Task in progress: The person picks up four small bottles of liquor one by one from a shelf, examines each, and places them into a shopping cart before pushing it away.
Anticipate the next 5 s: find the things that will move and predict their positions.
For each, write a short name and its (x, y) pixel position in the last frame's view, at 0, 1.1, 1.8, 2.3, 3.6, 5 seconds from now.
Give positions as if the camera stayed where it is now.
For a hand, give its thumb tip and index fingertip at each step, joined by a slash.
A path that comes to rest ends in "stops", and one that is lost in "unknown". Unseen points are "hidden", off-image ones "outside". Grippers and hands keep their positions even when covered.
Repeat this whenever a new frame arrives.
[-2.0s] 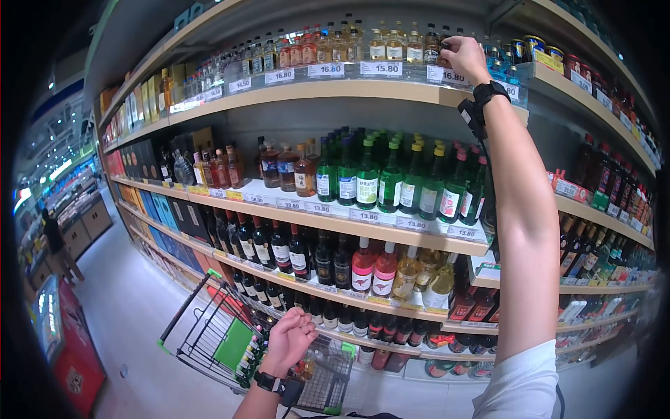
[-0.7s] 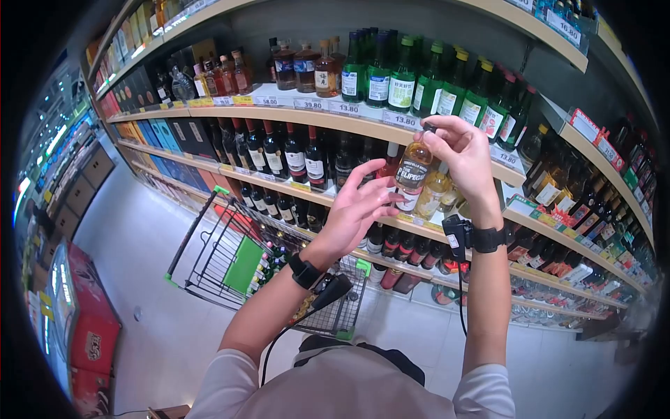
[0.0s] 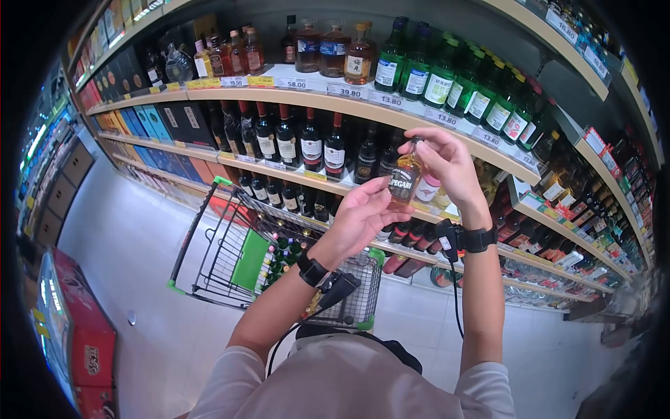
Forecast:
small amber liquor bottle with dark label: (404, 178) (348, 240) (341, 280) (335, 293) hidden hidden
left hand: (386, 191)/(398, 177) (278, 250)/(286, 248) (272, 268)/(274, 268) (279, 274)/(281, 274) (268, 274)/(271, 273) (301, 242)/(306, 242)
right hand: (419, 146)/(409, 135) (351, 232)/(359, 232) (342, 279)/(348, 277) (332, 292)/(338, 290) (343, 291)/(342, 291) (405, 264)/(408, 264)

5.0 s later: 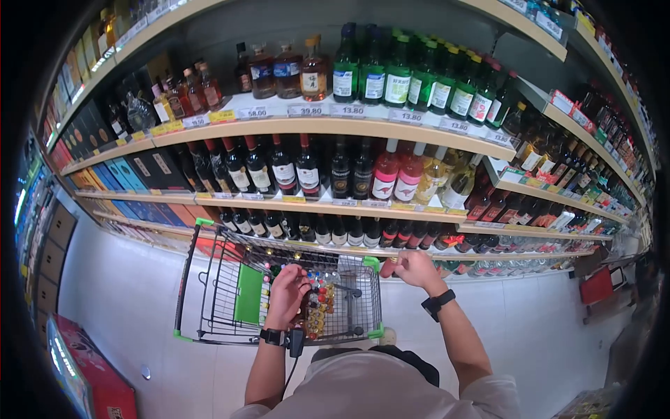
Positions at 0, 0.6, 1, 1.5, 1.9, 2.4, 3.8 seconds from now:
small amber liquor bottle with dark label: hidden hidden hidden outside outside outside (414, 160)
left hand: (293, 269)/(298, 268) (338, 219)/(343, 217) (361, 182)/(366, 177) (367, 180)/(369, 173) (361, 183)/(363, 177) (340, 196)/(342, 190) (387, 184)/(398, 168)
right hand: (400, 267)/(403, 267) (472, 194)/(472, 193) (513, 122)/(513, 123) (541, 18)/(537, 10) outside outside (419, 126)/(417, 117)

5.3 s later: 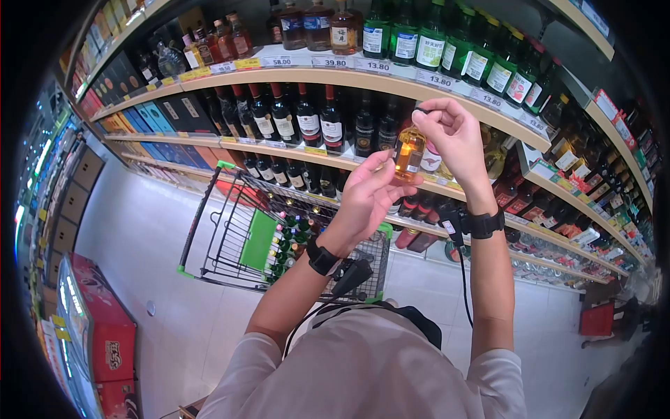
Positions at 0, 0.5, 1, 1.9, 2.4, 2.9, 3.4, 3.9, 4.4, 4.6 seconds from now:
small amber liquor bottle with dark label: (409, 150) (384, 152) (331, 175) (335, 209) (345, 247) (338, 273) (336, 276) (334, 274) hidden hidden
left hand: (385, 158)/(402, 151) (356, 157)/(386, 152) (314, 182)/(334, 172) (283, 219)/(298, 218) (261, 234)/(273, 237) (264, 252)/(273, 253) (264, 265)/(270, 267) (262, 265)/(267, 268) (262, 246)/(267, 249) (260, 242)/(266, 243)
right hand: (418, 116)/(417, 106) (392, 115)/(383, 106) (332, 153)/(337, 143) (336, 205)/(344, 201) (345, 246)/(352, 240) (337, 272)/(341, 267) (334, 274)/(339, 274) (331, 273)/(336, 272) (350, 268)/(350, 268) (357, 264)/(358, 265)

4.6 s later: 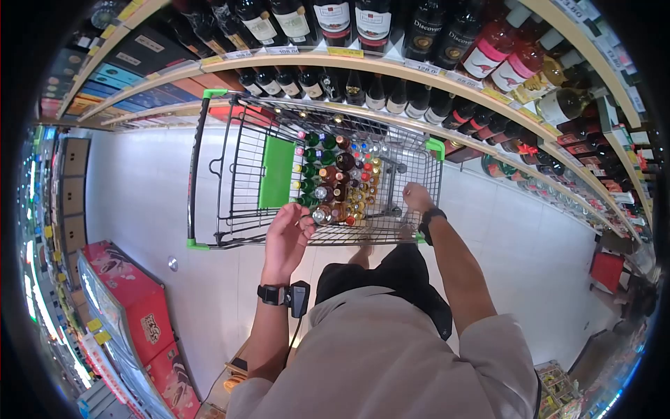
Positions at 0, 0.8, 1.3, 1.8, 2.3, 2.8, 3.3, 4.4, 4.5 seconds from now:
small blue liquor bottle: hidden hidden hidden hidden hidden hidden hidden (614, 112) (599, 108)
left hand: (289, 210)/(297, 208) (297, 194)/(298, 189) (288, 179)/(289, 176) (323, 125)/(339, 125) (523, 56)/(543, 78) (589, 83)/(605, 109) (581, 103)/(594, 122) (607, 156)/(601, 111) (597, 156)/(591, 113)
right hand: (405, 195)/(406, 194) (486, 168)/(486, 165) (592, 135)/(584, 139) unknown

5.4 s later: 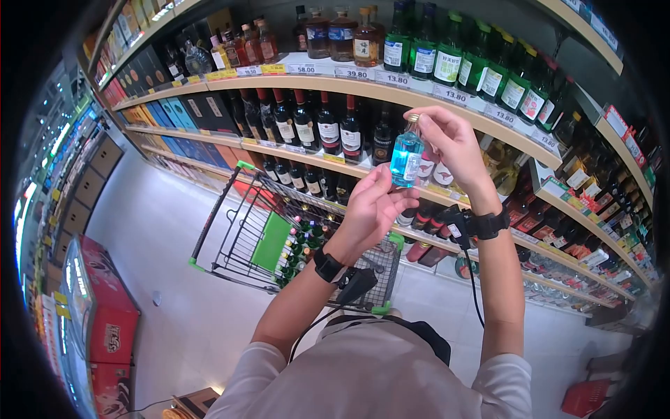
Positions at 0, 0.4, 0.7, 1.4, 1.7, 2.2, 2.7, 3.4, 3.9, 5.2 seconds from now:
small blue liquor bottle: (406, 156) (414, 160) (407, 159) (376, 165) (352, 180) (355, 226) (357, 268) (343, 292) (341, 290) (336, 290)
left hand: (381, 167)/(403, 164) (387, 166)/(418, 170) (389, 170)/(406, 160) (352, 171)/(381, 182) (333, 180)/(363, 202) (289, 223)/(298, 225) (276, 249)/(278, 248) (280, 263)/(281, 263) (286, 274)/(288, 273) (280, 249)/(282, 246)
right hand: (417, 123)/(409, 119) (424, 134)/(411, 131) (420, 139)/(409, 134) (386, 133)/(377, 129) (359, 150)/(360, 151) (360, 216)/(369, 218) (363, 268)/(371, 264) (347, 294)/(351, 294) (342, 293)/(346, 295) (363, 287)/(363, 291)

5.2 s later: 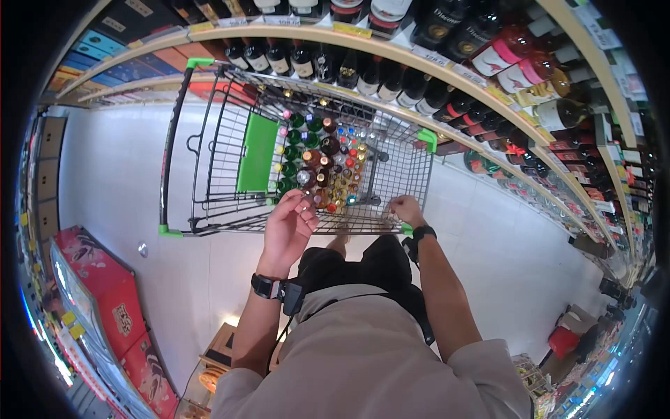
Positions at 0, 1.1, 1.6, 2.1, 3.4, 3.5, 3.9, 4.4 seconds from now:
left hand: (296, 197)/(298, 193) (314, 178)/(312, 163) (365, 165)/(364, 150) (439, 113)/(434, 109) (568, 162)/(568, 168) (562, 166)/(562, 170) (564, 182)/(566, 183) (613, 193)/(614, 187)
right hand: (392, 205)/(392, 207) (475, 196)/(477, 191) (540, 190)/(539, 192) (627, 189)/(622, 183) unknown

